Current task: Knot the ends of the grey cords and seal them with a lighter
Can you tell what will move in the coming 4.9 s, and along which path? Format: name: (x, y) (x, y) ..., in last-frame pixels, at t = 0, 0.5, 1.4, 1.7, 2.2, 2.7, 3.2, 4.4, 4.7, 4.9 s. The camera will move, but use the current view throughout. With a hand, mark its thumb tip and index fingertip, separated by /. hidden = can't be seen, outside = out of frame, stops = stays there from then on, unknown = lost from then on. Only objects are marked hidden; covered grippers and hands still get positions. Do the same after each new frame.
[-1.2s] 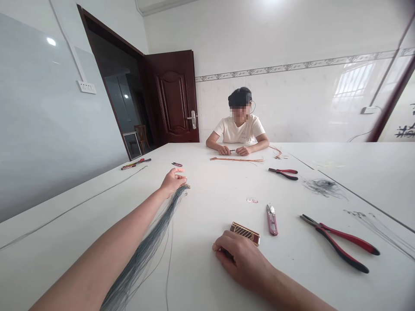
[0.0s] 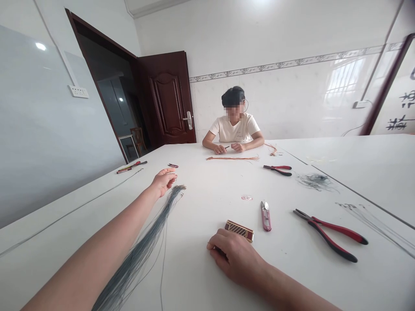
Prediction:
single grey cord: hidden hidden hidden hidden hidden (171, 207) (192, 191) hidden hidden hidden
bundle of grey cords: (143, 245) (143, 245) (143, 245) (141, 250) (127, 254) (97, 279) (124, 268) (126, 274) (145, 228) (145, 228)
left hand: (175, 170)/(176, 170) (181, 174)/(181, 174) (182, 181)/(182, 180) (181, 181)/(182, 181) (185, 182)/(186, 178) (185, 191)/(187, 185) (179, 190)/(179, 187) (179, 200)/(179, 187) (172, 196)/(171, 186) (169, 191)/(168, 184)
right hand: (218, 250)/(212, 257) (217, 249)/(211, 256) (218, 250)/(213, 258) (218, 250)/(213, 258) (203, 204)/(197, 197) (183, 200)/(185, 191) (202, 174)/(211, 169) unknown

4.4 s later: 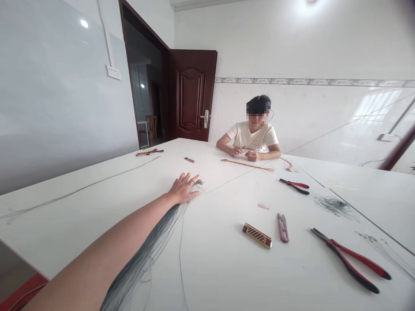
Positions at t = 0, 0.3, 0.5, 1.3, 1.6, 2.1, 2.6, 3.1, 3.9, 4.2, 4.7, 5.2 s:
single grey cord: hidden hidden hidden (311, 269) (312, 239) (284, 238) (283, 238) (282, 240) stops
bundle of grey cords: (149, 246) (168, 210) stops
left hand: (197, 192)/(198, 179) (191, 186)/(190, 176) (190, 181)/(189, 174) (332, 186)/(310, 157) (304, 180)/(287, 162) (282, 185)/(268, 171) (286, 185)/(270, 170) (290, 191)/(275, 176) (288, 198)/(279, 180) (289, 198)/(279, 180) (287, 198)/(278, 180) (285, 194)/(273, 175)

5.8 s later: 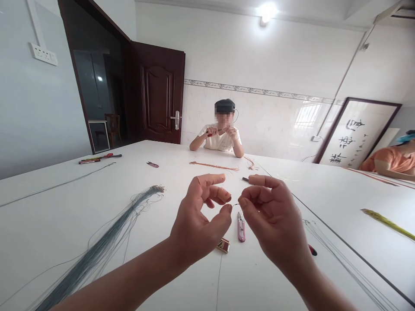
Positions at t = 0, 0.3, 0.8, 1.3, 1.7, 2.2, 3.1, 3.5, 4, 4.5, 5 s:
gold and dark red lighter: (222, 245) (222, 245) (222, 245) (222, 245) (213, 237) (218, 227) (251, 195) (258, 197) (258, 203) (253, 206) (252, 207)
single grey cord: (220, 266) (218, 264) (216, 264) (215, 258) (215, 259) (214, 257) (216, 253) (215, 252) (217, 255) stops
left hand: (227, 207)/(222, 182) (227, 212)/(226, 186) (228, 207)/(221, 184) (224, 197)/(212, 178) (225, 197)/(213, 176) (225, 198)/(212, 177) (224, 199)/(215, 180) (225, 198)/(214, 181) (228, 202)/(218, 184) stops
right hand: (244, 202)/(250, 184) (240, 201)/(245, 185) (235, 207)/(238, 188) (226, 210)/(221, 199) (215, 244)/(208, 237) (217, 230)/(209, 225) (237, 195)/(240, 183) (240, 195)/(239, 188) (239, 200)/(242, 189) (236, 202)/(241, 187) (235, 203)/(237, 190)

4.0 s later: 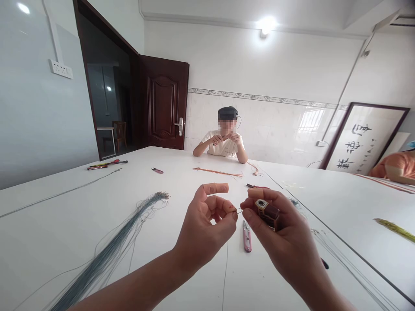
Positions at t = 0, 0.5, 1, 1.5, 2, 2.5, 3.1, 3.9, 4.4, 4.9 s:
gold and dark red lighter: (267, 214) (263, 217) (262, 218) (269, 212) (251, 228) (252, 234) (252, 233) (274, 215) (267, 218) (268, 218)
single grey cord: (226, 265) (226, 266) (225, 266) (224, 262) (223, 262) (232, 274) (234, 278) (234, 271) (231, 268) (227, 271)
left hand: (235, 211)/(225, 192) (236, 214)/(227, 193) (236, 214)/(225, 193) (234, 205)/(220, 187) (228, 202)/(218, 181) (241, 208)/(227, 191) (240, 207)/(227, 193) (237, 205)/(223, 190) (243, 216)/(229, 198) (238, 208)/(223, 191)
right hand: (247, 209)/(249, 197) (244, 211)/(248, 196) (243, 212)/(244, 199) (252, 203)/(243, 204) (251, 200)/(236, 219) (249, 205)/(240, 221) (248, 207)/(241, 218) (251, 203)/(255, 197) (246, 214)/(255, 200) (246, 212)/(249, 199)

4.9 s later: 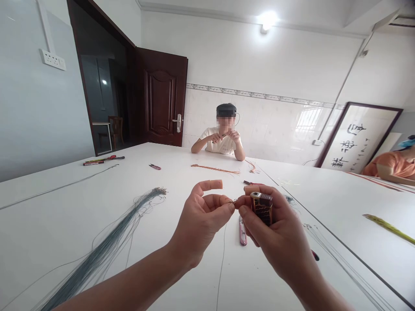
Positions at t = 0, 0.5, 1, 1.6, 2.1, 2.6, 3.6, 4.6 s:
gold and dark red lighter: (261, 209) (263, 208) (257, 211) (250, 219) (245, 225) (256, 216) (242, 206) hidden
single grey cord: (222, 261) (224, 262) (226, 254) (225, 254) (223, 256) (223, 258) (222, 255) (225, 273)
left hand: (233, 202)/(220, 185) (236, 208)/(224, 189) (236, 211)/(225, 191) (236, 216)/(233, 197) (235, 223)/(235, 204) (234, 211)/(227, 196) (229, 209)/(225, 194) (235, 215)/(231, 201)
right hand: (241, 205)/(245, 194) (243, 210)/(245, 194) (239, 211)/(239, 192) (247, 225)/(231, 198) (251, 232)/(227, 198) (246, 218)/(239, 191) (235, 209)/(232, 202) unknown

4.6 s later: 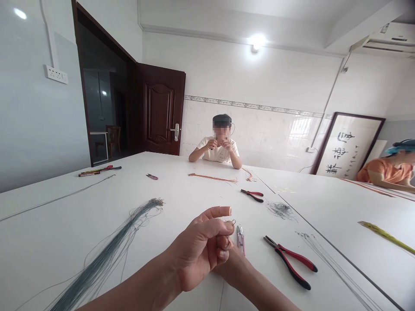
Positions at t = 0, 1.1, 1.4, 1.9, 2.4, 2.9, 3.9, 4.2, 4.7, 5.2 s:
single grey cord: (222, 289) (221, 280) (224, 280) (227, 283) (223, 285) (221, 280) (227, 279) (223, 280) (224, 279) (228, 277)
left hand: (231, 228)/(227, 213) (228, 220)/(221, 205) (232, 223)/(225, 209) (228, 221)/(226, 197) (225, 216)/(216, 192) (225, 219)/(217, 195) (229, 218)/(219, 195) (228, 220)/(218, 195) (226, 214)/(216, 194) (229, 221)/(220, 198)

